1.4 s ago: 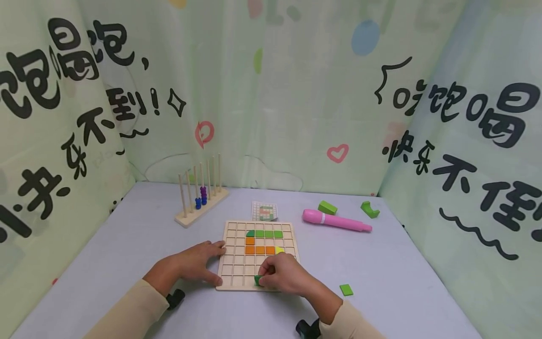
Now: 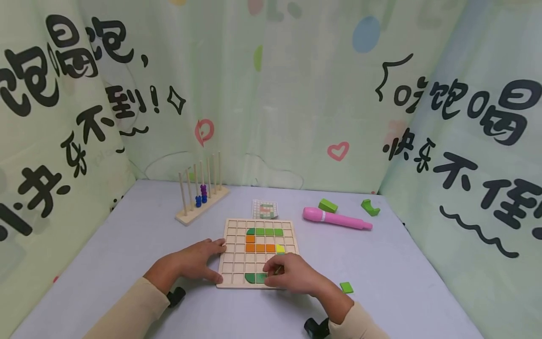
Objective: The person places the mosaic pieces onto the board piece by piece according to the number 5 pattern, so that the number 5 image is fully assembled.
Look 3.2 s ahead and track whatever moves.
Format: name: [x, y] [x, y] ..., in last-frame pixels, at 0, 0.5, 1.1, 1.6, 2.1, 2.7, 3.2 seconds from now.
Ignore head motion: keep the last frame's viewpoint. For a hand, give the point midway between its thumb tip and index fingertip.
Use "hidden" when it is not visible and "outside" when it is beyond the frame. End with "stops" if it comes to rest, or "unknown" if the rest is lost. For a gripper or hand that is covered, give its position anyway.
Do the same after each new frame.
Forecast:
light green square mosaic tile: [346, 287] [347, 288] [347, 288] [334, 275] [302, 267] [266, 264] [250, 265]
right hand: [273, 275] [323, 278] [352, 286] [340, 273] [308, 264] [274, 262] [258, 261]

